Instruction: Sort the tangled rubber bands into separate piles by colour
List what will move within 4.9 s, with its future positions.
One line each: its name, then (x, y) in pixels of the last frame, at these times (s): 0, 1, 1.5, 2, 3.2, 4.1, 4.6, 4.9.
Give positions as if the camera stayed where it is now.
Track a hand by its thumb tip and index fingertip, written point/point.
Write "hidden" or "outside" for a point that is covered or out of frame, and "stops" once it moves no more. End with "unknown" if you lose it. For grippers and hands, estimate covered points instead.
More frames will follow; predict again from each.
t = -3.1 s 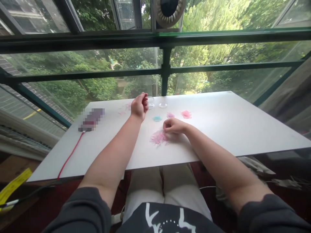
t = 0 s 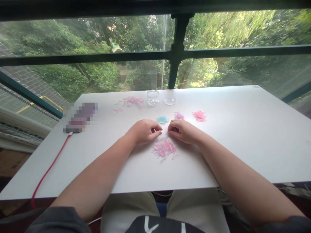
purple rubber band: (167, 134) (165, 131) (165, 131) (167, 128) (183, 115) hidden hidden hidden
left hand: (160, 133)/(161, 132) (161, 132)/(162, 133) (161, 133)/(161, 134) (160, 132)/(160, 134) (159, 134)/(160, 136) (160, 139)/(163, 141) (163, 135)/(164, 134) (163, 134)/(164, 134)
right hand: (171, 133)/(170, 134) (170, 132)/(168, 133) (171, 131)/(169, 132) (175, 126)/(175, 126) (186, 115)/(183, 115) (178, 136)/(177, 137) (173, 134)/(173, 135) (172, 134)/(173, 136)

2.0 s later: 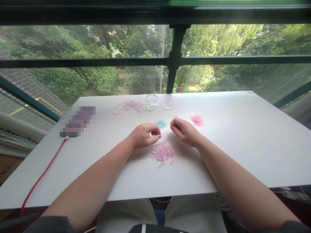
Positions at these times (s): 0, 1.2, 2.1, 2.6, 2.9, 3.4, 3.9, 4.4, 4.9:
purple rubber band: (166, 132) (181, 119) hidden hidden hidden hidden hidden hidden hidden
left hand: (159, 136)/(159, 138) (158, 138)/(159, 139) (159, 143)/(162, 145) (162, 139)/(163, 138) stops
right hand: (174, 130)/(173, 130) (184, 119)/(181, 119) (176, 140)/(176, 141) (171, 138)/(172, 139) stops

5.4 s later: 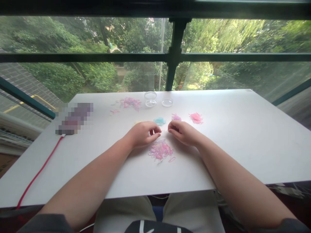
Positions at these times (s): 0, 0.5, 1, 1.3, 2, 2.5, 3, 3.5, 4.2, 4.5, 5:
pink rubber band: (167, 131) (169, 130) (196, 118) (197, 118) hidden hidden hidden hidden hidden hidden hidden
left hand: (159, 135)/(160, 134) (158, 135)/(159, 136) (156, 135)/(157, 136) (156, 134)/(156, 136) (157, 137)/(158, 137) (156, 141)/(159, 142) (157, 140)/(157, 141) (157, 139)/(157, 140) (160, 138)/(161, 138) (160, 139)/(160, 138) (160, 135)/(161, 136)
right hand: (171, 131)/(170, 133) (171, 130)/(171, 132) (200, 119)/(199, 119) (201, 119)/(199, 118) (171, 139)/(165, 138) (168, 139)/(165, 140) (168, 136)/(168, 137) (169, 136)/(166, 138) (166, 136)/(166, 137) stops

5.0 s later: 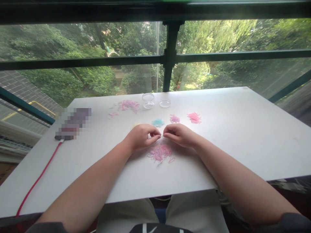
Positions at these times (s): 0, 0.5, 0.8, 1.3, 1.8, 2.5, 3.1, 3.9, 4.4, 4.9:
light blue rubber band: (162, 136) (162, 137) (162, 136) (162, 135) (161, 125) hidden hidden hidden hidden hidden
left hand: (159, 137)/(160, 137) (158, 137)/(159, 138) (157, 137)/(158, 138) (158, 136)/(158, 137) (154, 133)/(155, 134) (156, 143)/(157, 143) (155, 141)/(156, 142) (158, 140)/(157, 141) (158, 137)/(159, 139) (158, 137)/(159, 140)
right hand: (165, 136)/(166, 138) (167, 137)/(166, 139) (167, 137)/(166, 139) (168, 136)/(166, 138) (165, 125)/(163, 127) (166, 139)/(165, 138) (166, 142)/(164, 142) (166, 138)/(165, 139) stops

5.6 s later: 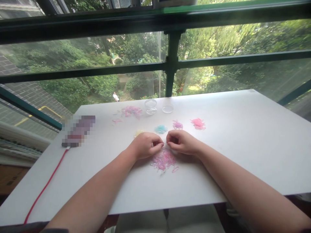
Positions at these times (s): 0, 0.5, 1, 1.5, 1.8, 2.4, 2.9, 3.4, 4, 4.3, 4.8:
light blue rubber band: (165, 144) (165, 143) (168, 132) (168, 129) (165, 128) (165, 127) hidden hidden hidden hidden hidden
right hand: (171, 145)/(170, 146) (169, 143)/(168, 144) (171, 133)/(170, 134) (171, 129)/(169, 130) (168, 128)/(166, 130) (167, 128)/(166, 129) (170, 145)/(169, 143) (172, 146)/(170, 147) (174, 143)/(171, 143) stops

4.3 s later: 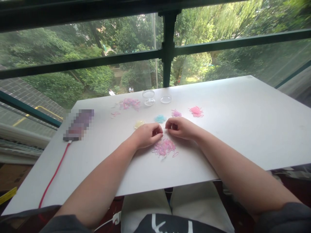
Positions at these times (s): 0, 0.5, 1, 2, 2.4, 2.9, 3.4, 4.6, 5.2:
purple rubber band: (165, 130) (164, 131) (164, 131) (165, 131) (164, 131) (164, 131) (164, 131) (164, 130) (175, 115)
right hand: (171, 131)/(168, 130) (170, 132)/(168, 132) (169, 132)/(166, 131) (168, 131)/(167, 132) (169, 131)/(167, 132) (168, 131)/(167, 131) (168, 131)/(168, 132) (169, 130)/(167, 131) (178, 117)/(177, 118)

